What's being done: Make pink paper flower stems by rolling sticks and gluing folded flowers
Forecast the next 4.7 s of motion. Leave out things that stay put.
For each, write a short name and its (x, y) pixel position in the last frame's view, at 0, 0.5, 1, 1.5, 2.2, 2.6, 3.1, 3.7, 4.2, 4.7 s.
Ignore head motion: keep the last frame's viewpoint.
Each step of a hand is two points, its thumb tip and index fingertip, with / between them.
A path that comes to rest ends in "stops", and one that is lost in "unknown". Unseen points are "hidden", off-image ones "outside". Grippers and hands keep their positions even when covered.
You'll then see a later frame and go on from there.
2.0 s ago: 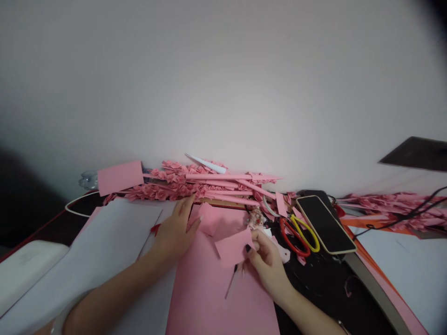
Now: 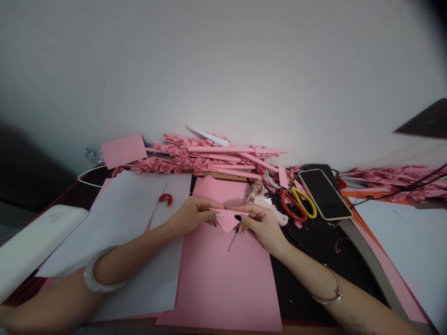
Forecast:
small pink paper square: (228, 219) (227, 219) (227, 218) (228, 219) (228, 226) (230, 234) (230, 236) (229, 226) (230, 214) (231, 219)
left hand: (223, 214)/(227, 211) (223, 213)/(226, 212) (221, 213)/(222, 215) (223, 212)/(221, 216) (225, 216)/(223, 221) (227, 225)/(225, 230) (226, 224)/(227, 228) (226, 214)/(210, 219) (222, 203)/(212, 213) (222, 206)/(224, 211)
right hand: (238, 217)/(234, 211) (237, 219)/(235, 212) (236, 218)/(234, 214) (236, 215)/(239, 217) (232, 220)/(235, 223) (231, 225)/(238, 236) (231, 224)/(237, 232) (244, 211)/(256, 228) (242, 217)/(242, 224) (242, 216)/(242, 225)

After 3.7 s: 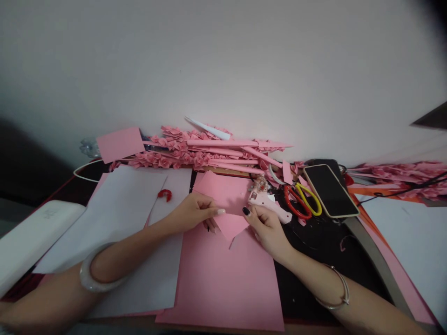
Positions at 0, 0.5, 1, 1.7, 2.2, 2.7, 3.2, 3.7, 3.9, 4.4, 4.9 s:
small pink paper square: (230, 224) (231, 212) (232, 216) (234, 220) (227, 229) (229, 229) (224, 208) (228, 217) (230, 214) (229, 211) (231, 218)
left hand: (227, 212)/(210, 217) (223, 200)/(213, 210) (223, 203)/(225, 208) (226, 234)/(232, 209) (224, 215)/(232, 210) (217, 275)/(245, 223) (220, 209)/(229, 205) (226, 213)/(222, 208) (228, 213)/(228, 201) (226, 211)/(231, 207) (221, 211)/(228, 207)
right hand: (246, 209)/(258, 226) (244, 215)/(244, 221) (244, 213)/(244, 222) (245, 210)/(250, 226) (239, 222)/(238, 214) (245, 207)/(244, 215) (246, 211)/(244, 207) (238, 216)/(245, 228) (243, 209)/(244, 217) (239, 214)/(237, 219) (246, 215)/(237, 208)

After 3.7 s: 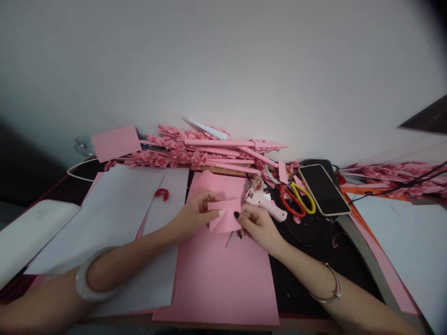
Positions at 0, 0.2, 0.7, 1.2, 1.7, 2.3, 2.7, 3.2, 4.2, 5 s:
small pink paper square: (225, 216) (227, 212) (227, 210) (228, 217) (227, 214) (225, 208) (230, 212) (231, 211) (235, 212) (235, 215)
left hand: (223, 211)/(219, 207) (225, 212)/(226, 200) (223, 210)/(228, 206) (218, 210)/(225, 206) (225, 211)/(224, 195) (225, 206)/(227, 205) (225, 219)/(227, 204) (227, 212)/(227, 220) (226, 212)/(227, 215) (228, 220)/(227, 225)
right hand: (235, 214)/(241, 226) (240, 208)/(240, 215) (235, 213)/(234, 218) (243, 214)/(234, 207) (235, 214)/(235, 204) (233, 214)/(231, 222) (233, 212)/(232, 218) (233, 215)/(231, 216) (234, 213)/(233, 214) (232, 215)/(230, 217)

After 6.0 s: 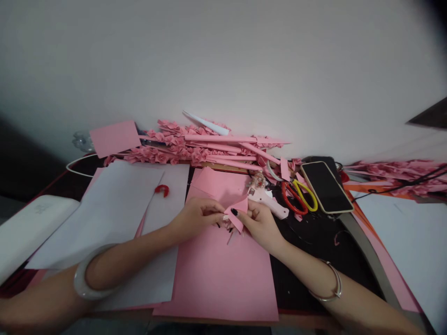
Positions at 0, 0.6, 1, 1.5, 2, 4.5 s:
small pink paper square: (237, 212) (236, 212) (232, 205) (230, 203) (234, 221) (235, 222)
left hand: (226, 215)/(228, 220) (229, 212)/(224, 220) (225, 206)/(219, 212) (223, 202)/(218, 209) (228, 218)/(220, 224) (185, 147)/(202, 133)
right hand: (233, 210)/(231, 215) (236, 208)/(243, 223) (233, 213)/(243, 228) (229, 224)/(242, 231) (239, 208)/(245, 233) (247, 199)/(250, 217)

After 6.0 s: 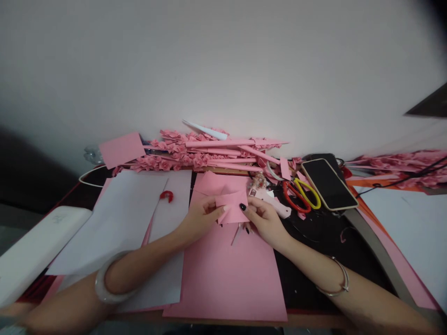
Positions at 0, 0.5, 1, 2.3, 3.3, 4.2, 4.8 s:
small pink paper square: (233, 207) (235, 213) (231, 210) (229, 218) (231, 223) (232, 217) (233, 217)
left hand: (229, 207)/(231, 207) (224, 207)/(231, 208) (227, 208)/(233, 199) (226, 216)/(227, 221) (230, 221)/(222, 227) (211, 190)/(216, 185) (231, 228)/(237, 205)
right hand: (242, 207)/(236, 207) (248, 207)/(240, 207) (239, 210)/(235, 203) (235, 216)/(234, 216) (237, 214)/(245, 225) (239, 210)/(247, 218) (241, 208)/(243, 217)

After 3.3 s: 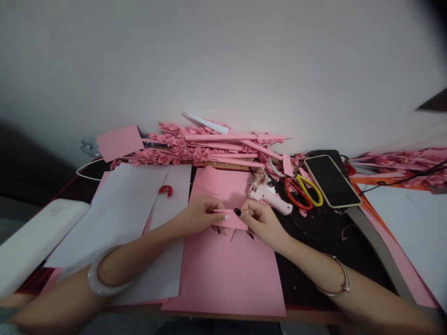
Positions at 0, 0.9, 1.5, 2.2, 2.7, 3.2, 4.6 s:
small pink paper square: (231, 219) (232, 213) (233, 213) (237, 204) (234, 204) (233, 208) (231, 211)
left hand: (230, 217)/(222, 222) (211, 185)/(216, 180) (231, 224)/(237, 201) (228, 208)/(233, 205) (229, 210)/(225, 219) (227, 210)/(228, 205) (228, 207)/(233, 204)
right hand: (237, 210)/(245, 221) (239, 206)/(247, 215) (242, 203)/(243, 214) (237, 210)/(238, 210) (240, 206)/(240, 212) (239, 208)/(237, 214) (235, 210)/(227, 202)

